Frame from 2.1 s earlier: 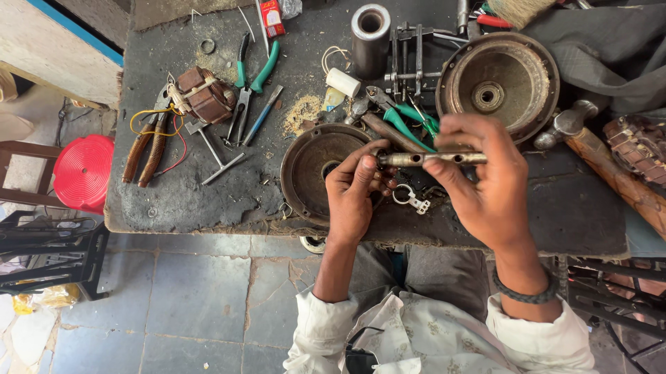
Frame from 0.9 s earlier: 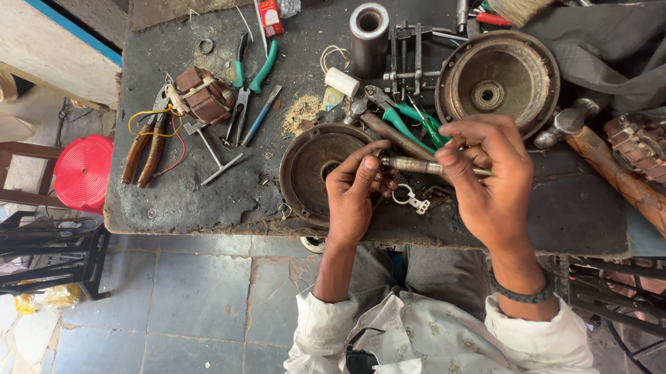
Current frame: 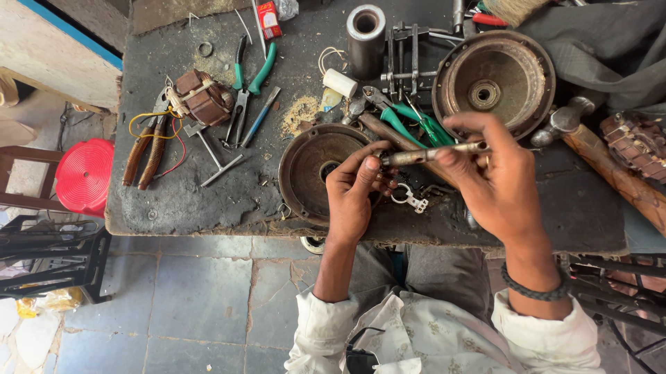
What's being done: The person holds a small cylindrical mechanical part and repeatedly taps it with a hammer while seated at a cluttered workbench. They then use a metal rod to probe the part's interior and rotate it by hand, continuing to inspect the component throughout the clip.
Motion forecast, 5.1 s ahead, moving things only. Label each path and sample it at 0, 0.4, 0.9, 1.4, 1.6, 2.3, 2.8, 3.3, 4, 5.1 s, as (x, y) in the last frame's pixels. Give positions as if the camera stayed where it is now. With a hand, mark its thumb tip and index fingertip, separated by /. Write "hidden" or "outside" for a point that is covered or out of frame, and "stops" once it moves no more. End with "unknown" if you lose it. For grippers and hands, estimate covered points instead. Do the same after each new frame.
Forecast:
metal shaft with holes: (434, 154) (437, 165) (442, 160) (436, 164) (439, 156) (437, 161) (433, 171) (428, 162) (439, 165) (429, 170)
right hand: (444, 152)/(449, 130) (445, 155)/(447, 135) (449, 155)/(452, 136) (450, 152)/(449, 138) (451, 156)/(449, 134) (441, 169)/(445, 144) (438, 158)/(441, 140) (435, 166)/(441, 143) (443, 156)/(448, 135) (439, 162)/(437, 144)

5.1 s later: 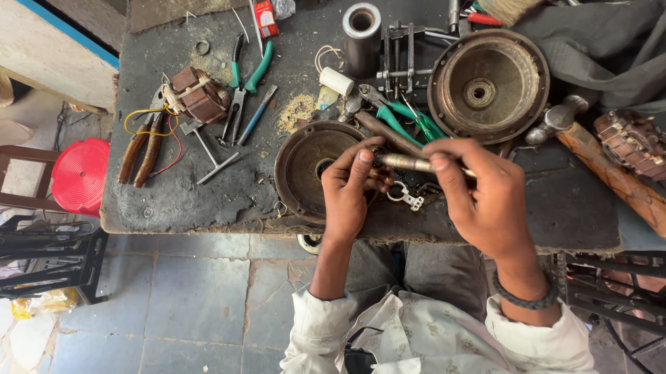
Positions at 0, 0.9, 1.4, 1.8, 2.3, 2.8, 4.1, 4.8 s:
metal shaft with holes: (426, 165) (480, 149) (534, 174) (529, 166) stops
small ball bearing: (377, 157) (377, 154) (380, 156) (385, 156) (393, 160) (380, 162) (382, 167) (385, 169)
left hand: (364, 152)/(378, 141) (361, 150)/(378, 138) (363, 151)/(381, 136) (371, 155)/(375, 128) (389, 167)/(374, 131) (382, 164)/(359, 128) (382, 166)/(357, 128) (385, 172)/(361, 130)
right hand: (435, 157)/(434, 139) (511, 171)/(505, 163) (546, 185)/(551, 179) (467, 186)/(475, 172) (393, 174)/(398, 141) (390, 188)/(401, 154) (382, 203)/(389, 151) (378, 214)/(388, 158)

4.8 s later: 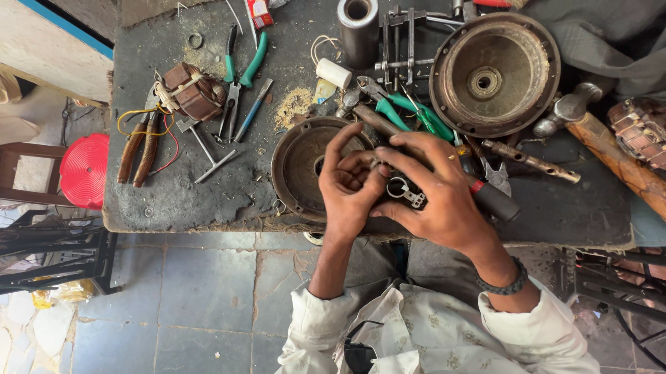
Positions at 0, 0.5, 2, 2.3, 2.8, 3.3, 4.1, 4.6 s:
right hand: (374, 213)/(382, 155) (370, 214)/(385, 154) (379, 200)/(388, 145) (385, 191)/(390, 148) (390, 187)/(399, 161) (383, 197)/(389, 145) (388, 187)/(396, 154) (386, 188)/(395, 148)

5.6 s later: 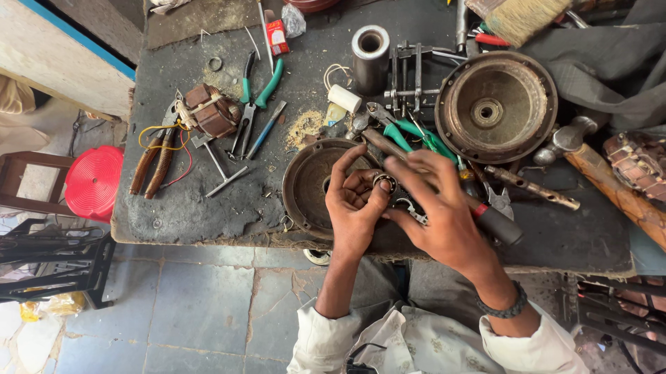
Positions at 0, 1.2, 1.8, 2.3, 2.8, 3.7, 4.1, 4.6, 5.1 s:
right hand: (392, 212)/(398, 162) (395, 210)/(407, 173) (394, 207)/(408, 182) (392, 215)/(400, 167) (400, 199)/(407, 181) (401, 206)/(395, 174) stops

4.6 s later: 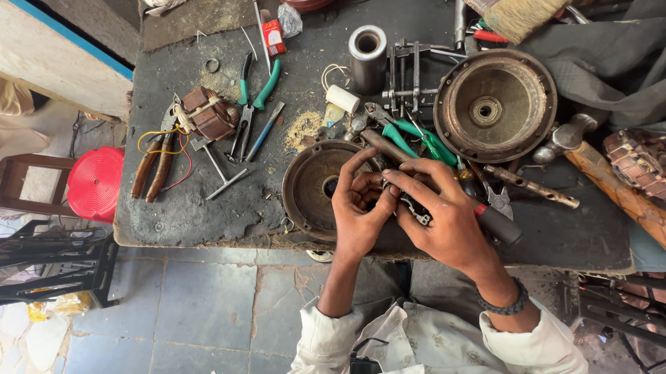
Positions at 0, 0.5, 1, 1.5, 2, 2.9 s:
right hand: (400, 206)/(389, 173) (397, 208)/(389, 173) (407, 204)/(395, 176) (419, 192)/(409, 176) (414, 199)/(398, 171) (418, 194)/(398, 177)

